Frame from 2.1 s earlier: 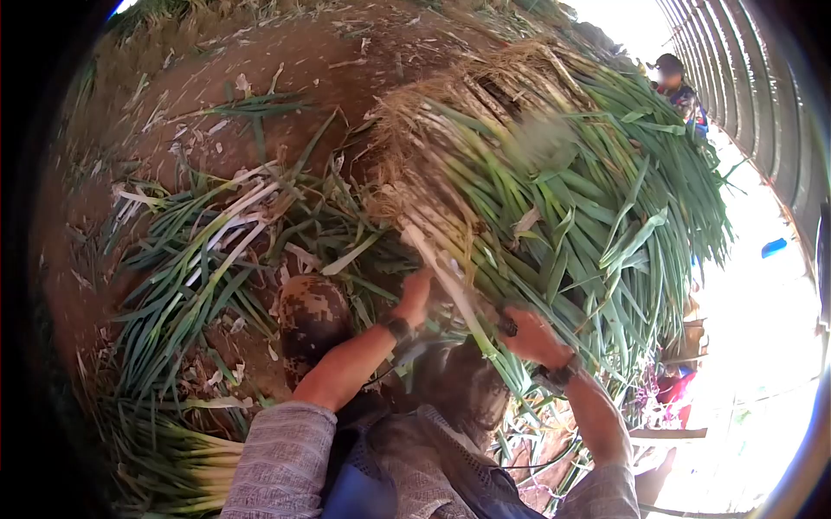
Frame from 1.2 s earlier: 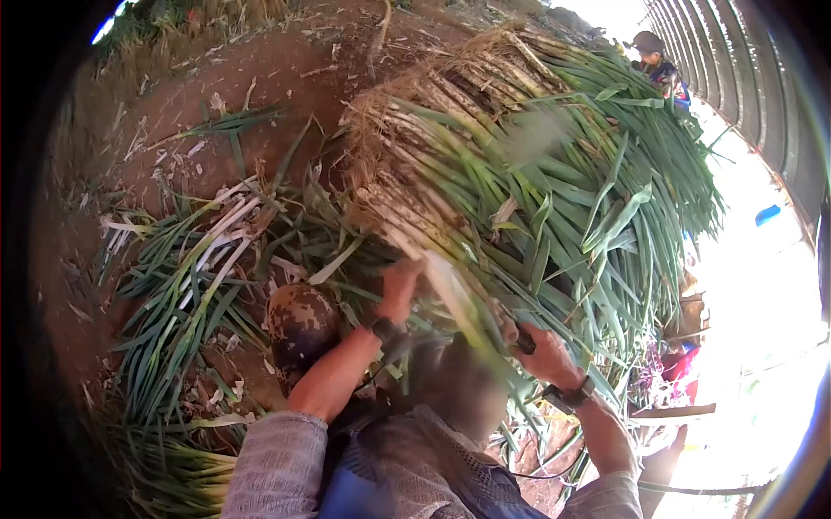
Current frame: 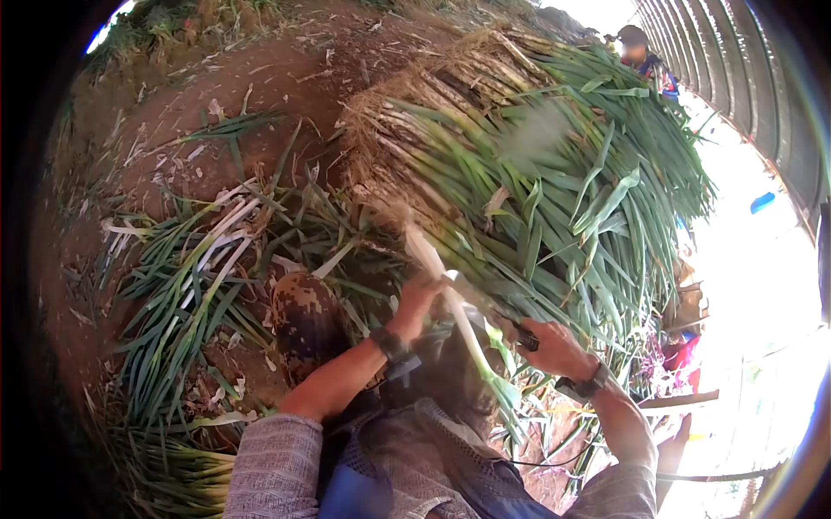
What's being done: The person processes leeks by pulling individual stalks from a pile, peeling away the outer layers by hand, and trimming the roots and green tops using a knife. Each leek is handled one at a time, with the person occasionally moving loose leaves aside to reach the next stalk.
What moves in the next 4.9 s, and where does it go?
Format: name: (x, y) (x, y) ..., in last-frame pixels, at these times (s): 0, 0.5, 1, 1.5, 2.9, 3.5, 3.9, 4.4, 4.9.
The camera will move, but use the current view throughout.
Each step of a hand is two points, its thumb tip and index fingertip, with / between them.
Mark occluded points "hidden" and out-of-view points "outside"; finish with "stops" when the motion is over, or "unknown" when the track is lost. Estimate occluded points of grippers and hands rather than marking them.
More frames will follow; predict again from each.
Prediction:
long knife with black handle: (496, 315) (508, 327) (491, 317) (471, 312) (488, 273) (497, 326) (494, 316) (506, 319) (496, 319)
leek: (467, 331) (464, 334) (469, 341) (463, 343) (477, 323) (260, 180) (211, 222) hidden hidden
leek peel with roots: hidden hidden hidden hidden (270, 96) (293, 160) stops
left hand: (446, 276)/(447, 276) (438, 258)/(438, 259) (455, 288)/(453, 286) (450, 279)/(452, 282) (442, 255)/(438, 256) (217, 86)/(225, 97) (318, 167)/(332, 174) (409, 289)/(412, 292) (427, 276)/(431, 277)
right hand: (520, 342)/(522, 325) (524, 354)/(528, 342) (515, 338)/(517, 323) (472, 347)/(476, 336) (484, 318)/(483, 314) (510, 358)/(519, 353) (501, 350)/(502, 348) (510, 352)/(516, 361) (504, 354)/(504, 352)

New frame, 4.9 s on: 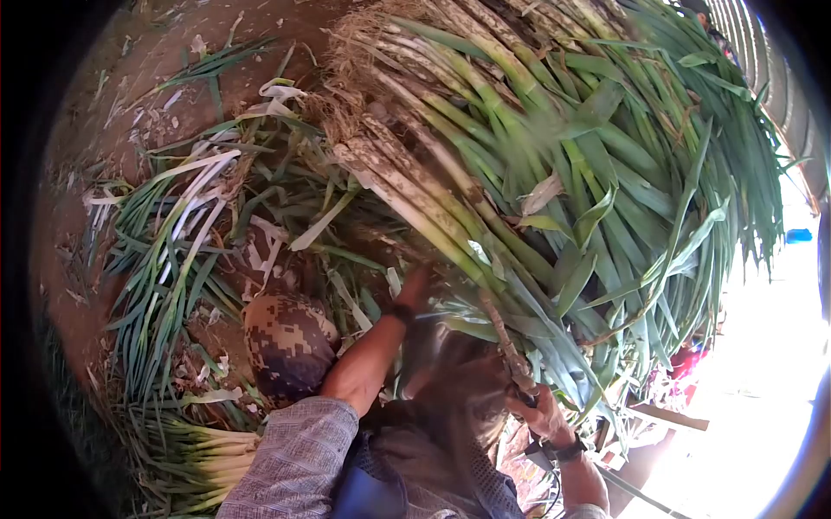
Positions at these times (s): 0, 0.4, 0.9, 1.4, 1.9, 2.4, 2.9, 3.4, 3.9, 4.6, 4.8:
long knife with black handle: (509, 350) (504, 356) (503, 367) (508, 357) (565, 375) (514, 387) (506, 346) (488, 265) (489, 286) (506, 410) (505, 414)
thin leek: hidden (416, 238) (295, 72) (190, 112) stops
leek: hidden hidden hidden (447, 243) (516, 260) (464, 314) (465, 325) (465, 314) (466, 315) (458, 318) (467, 332)
left hand: (433, 257)/(438, 255) (417, 238)/(419, 235) (203, 2)/(239, 15) (432, 227)/(439, 230) (507, 215)/(515, 224) (463, 286)/(470, 290) (459, 284)/(468, 280) (462, 283)/(462, 285) (464, 287)/(465, 282) (451, 265)/(452, 262) (466, 285)/(462, 288)
right hand: (508, 401)/(509, 393) (501, 403)/(500, 391) (500, 419)/(506, 404) (506, 408)/(518, 396) (555, 430)/(558, 422) (525, 430)/(538, 422) (513, 378)/(530, 367) (506, 301)/(527, 287) (510, 321)/(530, 302) (512, 438)/(524, 431) (514, 449)/(522, 437)

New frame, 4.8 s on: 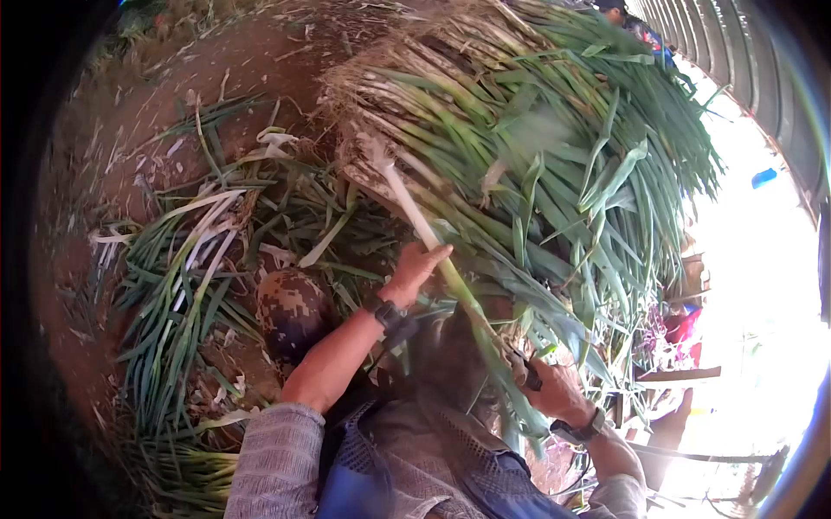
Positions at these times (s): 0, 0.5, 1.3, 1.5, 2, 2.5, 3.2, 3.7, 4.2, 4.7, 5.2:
long knife with black handle: (506, 350) (513, 353) (520, 368) (524, 369) (491, 308) (454, 244) (447, 247) (461, 236) (473, 268) (501, 268) (502, 264)
leek: (458, 285) (463, 296) (458, 302) (461, 301) (457, 302) (446, 295) (426, 294) (431, 310) (309, 228) (121, 218) hidden
left hand: (450, 244)/(447, 252) (450, 249)/(450, 261) (447, 253)/(443, 262) (448, 250)/(445, 258) (424, 243)/(435, 254) (419, 245)/(429, 260) (377, 221)/(407, 232) (391, 209)/(449, 230) (228, 132)/(239, 142) (179, 128)/(196, 134) (426, 226)/(433, 224)
right hand: (523, 381)/(528, 370) (528, 380)/(536, 375) (539, 395)/(549, 389) (542, 394)/(549, 392) (506, 331)/(516, 322) (472, 265)/(484, 253) (472, 272)/(477, 255) (487, 254)/(494, 234) (503, 294)/(512, 280) (526, 296)/(532, 285) (535, 292)/(542, 281)

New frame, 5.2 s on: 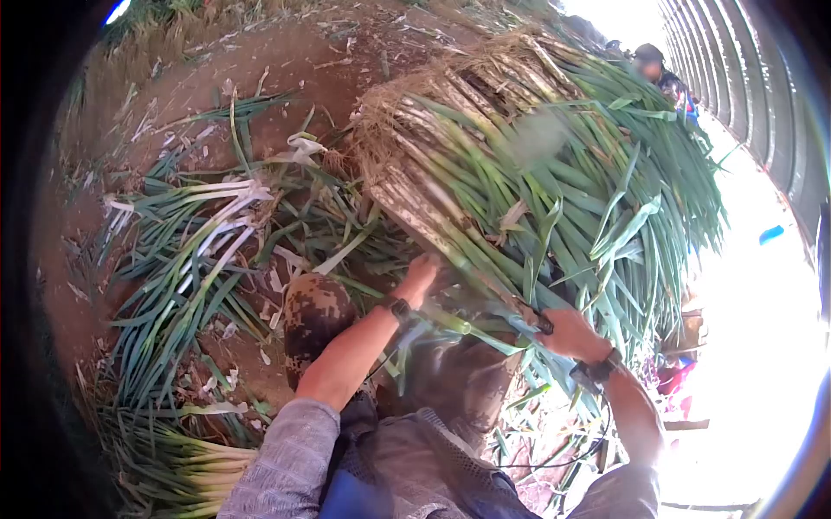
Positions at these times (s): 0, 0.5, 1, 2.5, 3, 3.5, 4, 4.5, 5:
long knife with black handle: (512, 301) (543, 295) (528, 352) (476, 247) (483, 277) (491, 351) (502, 397) (512, 416) (503, 410)
leek: (457, 259) (479, 266) (461, 324) (461, 317) (453, 318) (442, 315) (443, 322) (450, 328) (448, 332)
left hand: (443, 256)/(450, 255) (472, 235)/(478, 241) (459, 266)/(473, 279) (457, 287)/(462, 291) (437, 271)/(448, 280) (426, 251)/(428, 258) (434, 265)/(434, 272) stops
right hand: (540, 330)/(547, 321) (557, 335)/(564, 330) (539, 376)/(547, 369) (490, 274)/(502, 265) (501, 310)/(511, 300) (504, 378)/(515, 370) (522, 419)/(528, 413) (526, 440)/(531, 435) (520, 432)/(526, 429)

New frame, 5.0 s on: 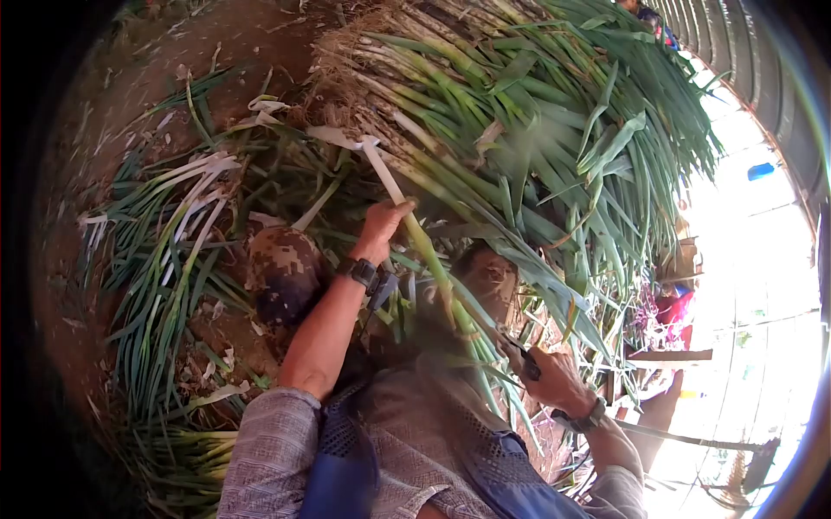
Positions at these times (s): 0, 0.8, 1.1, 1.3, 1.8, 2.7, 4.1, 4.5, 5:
long knife with black handle: (504, 344) (495, 340) (491, 338) (492, 335) (487, 314) (459, 261) (422, 192) (411, 185) (455, 195)
leek: (435, 266) (435, 264) (437, 265) (439, 265) (437, 266) (437, 277) (405, 268) stops
left hand: (414, 197)/(410, 202) (415, 202)/(414, 206) (415, 200)/(412, 206) (416, 200)/(413, 207) (417, 202)/(415, 210) (393, 200)/(388, 202) (359, 167)/(374, 192) (356, 168)/(370, 193) (324, 178)/(348, 185)
right hand: (525, 366)/(530, 363) (515, 362)/(524, 360) (515, 364)/(523, 363) (511, 358)/(521, 359) (499, 330)/(508, 326) (481, 291)/(488, 276) (447, 214)/(460, 202) (437, 204)/(442, 181) (487, 218)/(498, 208)

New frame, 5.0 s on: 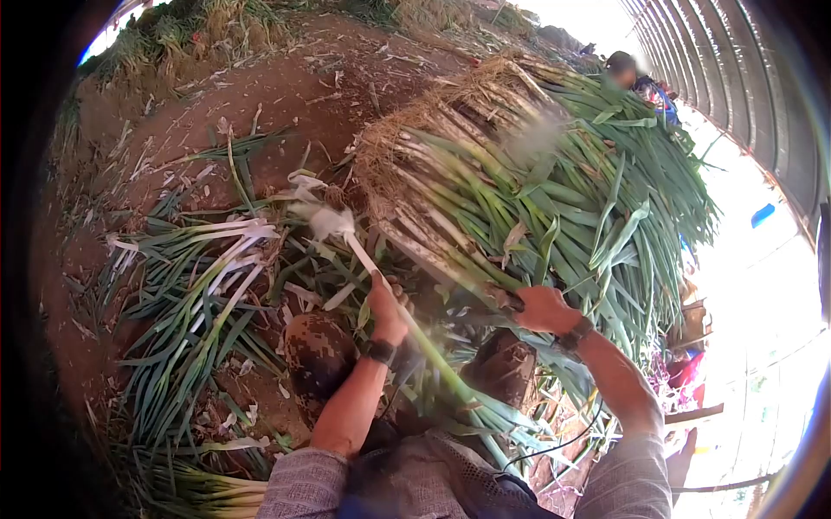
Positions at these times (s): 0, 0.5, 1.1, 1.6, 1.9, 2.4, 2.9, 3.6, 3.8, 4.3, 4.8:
long knife with black handle: (486, 291) (476, 284) (436, 250) (515, 298) (526, 320) (549, 317) (530, 374) (500, 309) (491, 293) (487, 285) (507, 322)
leek: (428, 350) (313, 264) (191, 248) stops
leek: hidden hidden hidden (458, 275) (461, 279) (493, 291) (479, 326) (478, 322) (476, 316) (464, 313) (456, 338)
left hand: (371, 268)/(392, 276) (194, 123)/(217, 127) (349, 229)/(350, 241) (452, 294)/(454, 293) (459, 281)/(462, 280) (483, 276)/(491, 280) (470, 297)/(480, 308) (473, 311)/(480, 318) (472, 310)/(479, 316) (467, 301)/(473, 307) (428, 273)/(448, 292)
right hand: (512, 311)/(521, 301) (507, 302)/(510, 295) (468, 266)/(469, 260) (545, 311)/(545, 303) (555, 337)/(558, 326) (569, 346)/(576, 335) (548, 390)/(552, 389) (516, 330)/(526, 325) (506, 310)/(515, 304) (504, 302)/(513, 293) (517, 347)/(523, 337)

